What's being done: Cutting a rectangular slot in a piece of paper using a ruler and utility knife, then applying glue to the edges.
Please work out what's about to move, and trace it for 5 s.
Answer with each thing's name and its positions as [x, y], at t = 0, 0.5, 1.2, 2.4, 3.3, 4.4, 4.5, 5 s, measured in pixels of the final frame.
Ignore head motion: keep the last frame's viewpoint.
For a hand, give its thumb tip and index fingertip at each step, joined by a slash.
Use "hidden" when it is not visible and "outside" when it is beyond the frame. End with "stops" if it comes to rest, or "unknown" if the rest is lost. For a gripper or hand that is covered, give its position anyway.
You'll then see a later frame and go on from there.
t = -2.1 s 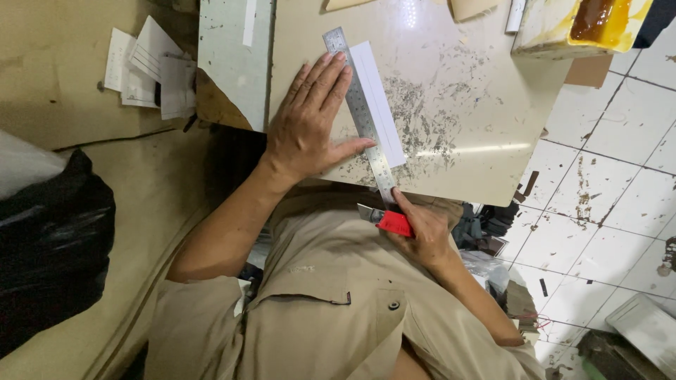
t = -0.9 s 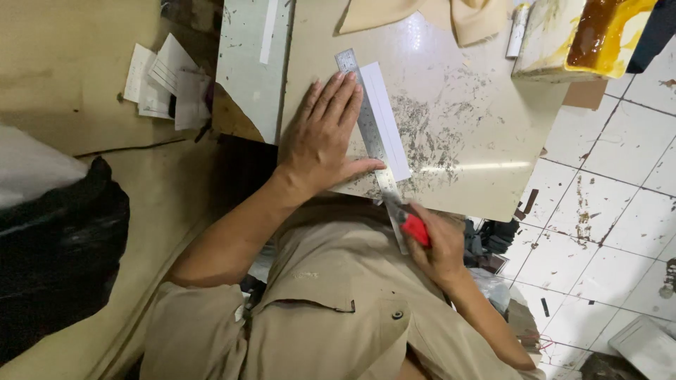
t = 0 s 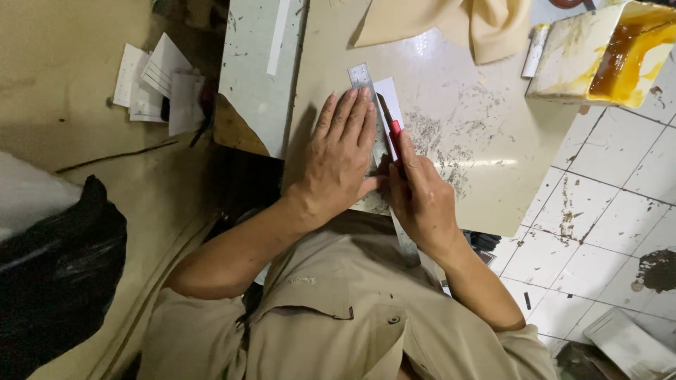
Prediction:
steel ruler: [381, 160] [382, 161] [382, 160] [383, 163] [453, 161] [414, 144] stops
red utility knife: [395, 133] [393, 132] [407, 185] [430, 234] [454, 238] [420, 233] stops
white rectangular paper piece: [392, 116] [391, 113] [394, 132] [394, 135] [404, 165] [392, 139] stops
left hand: [375, 183]/[373, 110] [375, 179]/[373, 109] [393, 183]/[374, 101] [396, 183]/[372, 99] [389, 127]/[388, 100] [420, 160]/[419, 106] stops
right hand: [392, 168]/[404, 126] [395, 173]/[400, 131] [416, 229]/[416, 191] [420, 260]/[435, 225] [431, 247]/[457, 229] [414, 235]/[427, 211] stops

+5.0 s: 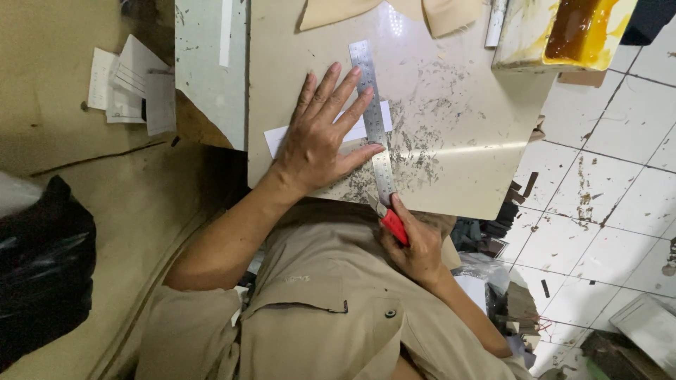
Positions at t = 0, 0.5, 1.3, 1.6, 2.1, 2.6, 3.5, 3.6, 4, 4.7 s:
steel ruler: [376, 129] [376, 129] [377, 142] [377, 142] [375, 141] [375, 140] [438, 144] [442, 146] [449, 153] [339, 156]
red utility knife: [392, 223] [392, 223] [403, 156] [398, 154] [397, 152] [397, 158] [460, 227] [462, 230] [463, 246] [372, 233]
white rectangular paper piece: [352, 128] [352, 128] [353, 130] [352, 130] [353, 130] [351, 130] [351, 118] [352, 117] [368, 132] [391, 123]
left hand: [382, 148]/[371, 91] [381, 149]/[372, 92] [380, 148]/[370, 91] [381, 147]/[370, 91] [381, 147]/[370, 92] [381, 146]/[370, 91] [346, 130]/[337, 107] [347, 129]/[338, 106] [364, 146]/[355, 130] [327, 156]/[317, 123]
right hand: [384, 225]/[396, 200] [382, 225]/[397, 199] [401, 194]/[414, 159] [397, 191]/[410, 158] [401, 194]/[405, 155] [403, 205]/[407, 162] [426, 225]/[445, 226] [427, 230]/[447, 228] [425, 237]/[452, 229] [355, 235]/[362, 210]

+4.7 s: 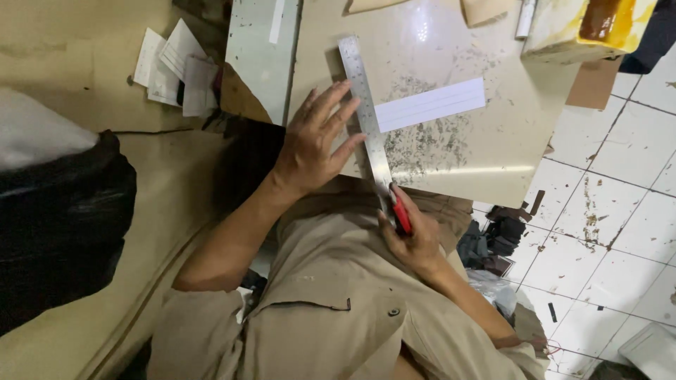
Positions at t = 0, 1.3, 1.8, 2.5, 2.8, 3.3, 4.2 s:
steel ruler: [373, 137] [376, 115] [343, 112] [350, 105] [348, 99] [342, 95] [333, 98]
red utility knife: [400, 213] [407, 207] [386, 208] [388, 205] [392, 200] [392, 153] [389, 159]
left hand: [364, 132]/[359, 98] [375, 146]/[364, 99] stops
right hand: [382, 216]/[393, 189] [391, 210]/[401, 182] [372, 210]/[379, 181] [374, 207]/[382, 180] [381, 206]/[389, 181] [390, 189]/[399, 151] [394, 199]/[396, 159]

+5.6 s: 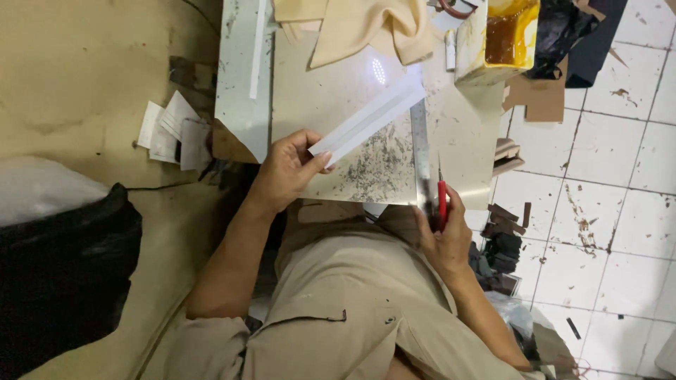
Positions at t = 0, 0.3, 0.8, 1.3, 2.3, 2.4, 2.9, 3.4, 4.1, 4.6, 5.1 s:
steel ruler: [420, 148] [393, 152] [393, 152] [393, 152] [393, 152] [393, 152] [393, 152] [393, 152] [393, 152] [393, 152] [423, 171]
red utility knife: [441, 195] [444, 170] [420, 139] [416, 148] [414, 146] [408, 146] [405, 141] [357, 140] hidden hidden hidden
white rectangular paper piece: [368, 120] [367, 111] [335, 127] [332, 141] [333, 160] [330, 150] [325, 146] [325, 146] [326, 132] [330, 136] [290, 134]
thin white paper cut-out strip: hidden hidden [331, 131] [327, 169] [319, 231] [319, 231] hidden hidden hidden hidden hidden
left hand: [331, 153]/[329, 146] [370, 165]/[360, 163] [360, 176]/[356, 156] [352, 180]/[350, 166] [296, 141]/[293, 128] [298, 126]/[292, 116] [297, 127]/[286, 108] [323, 147]/[317, 126] [307, 115]/[282, 95] [313, 122]/[286, 105] [257, 116]/[249, 107]
right hand: [414, 210]/[446, 186] [396, 180]/[415, 173] [372, 174]/[388, 163] [373, 185]/[389, 171] [382, 179]/[393, 171] [382, 178]/[393, 170] [405, 155]/[392, 154] [354, 173]/[343, 134] outside [389, 127]/[391, 98] [438, 230]/[456, 198]

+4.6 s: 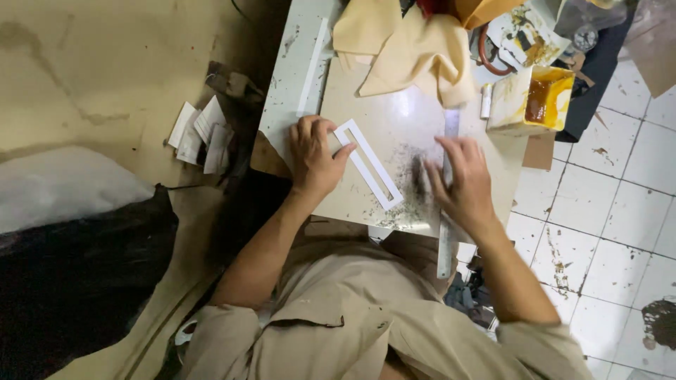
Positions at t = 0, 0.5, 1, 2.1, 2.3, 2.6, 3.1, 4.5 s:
steel ruler: [447, 216] [490, 221] [335, 127] [392, 100] stops
white rectangular paper piece: [369, 165] [343, 162] [302, 196] [429, 186] [431, 188] [431, 191] [431, 191] [432, 176]
small white applicator stick: [486, 100] [486, 100] [486, 100] [511, 83] [517, 80] [589, 123] [555, 104] [470, 127]
left hand: [352, 149]/[332, 131] [314, 140]/[309, 131] [253, 157]/[250, 146] [434, 143]/[436, 141] [440, 144]/[440, 141] [497, 148]/[495, 92] [484, 137]/[486, 112] [430, 135]/[433, 129]
right hand: [427, 164]/[434, 139] [463, 268]/[484, 240] [312, 150]/[328, 118] [475, 95]/[476, 112] [484, 87]/[482, 103] [576, 122]/[582, 121] [561, 100]/[560, 88] [475, 124]/[471, 110]

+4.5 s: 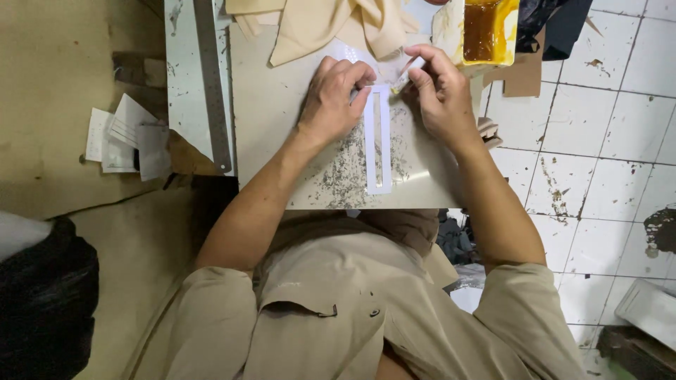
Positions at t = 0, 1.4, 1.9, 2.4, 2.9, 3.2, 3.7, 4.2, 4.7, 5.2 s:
small white applicator stick: [408, 74] [394, 179] [392, 78] [389, 130] [399, 171] [399, 83] [402, 94] [392, 83] [393, 116] [389, 179]
right hand: [410, 70]/[404, 53] [401, 178]/[391, 164] [398, 72]/[394, 59] [394, 129]/[388, 119] [411, 172]/[398, 159] [405, 78]/[400, 65] [406, 91]/[405, 78] [399, 77]/[393, 65] [399, 116]/[389, 106] [392, 183]/[385, 173]

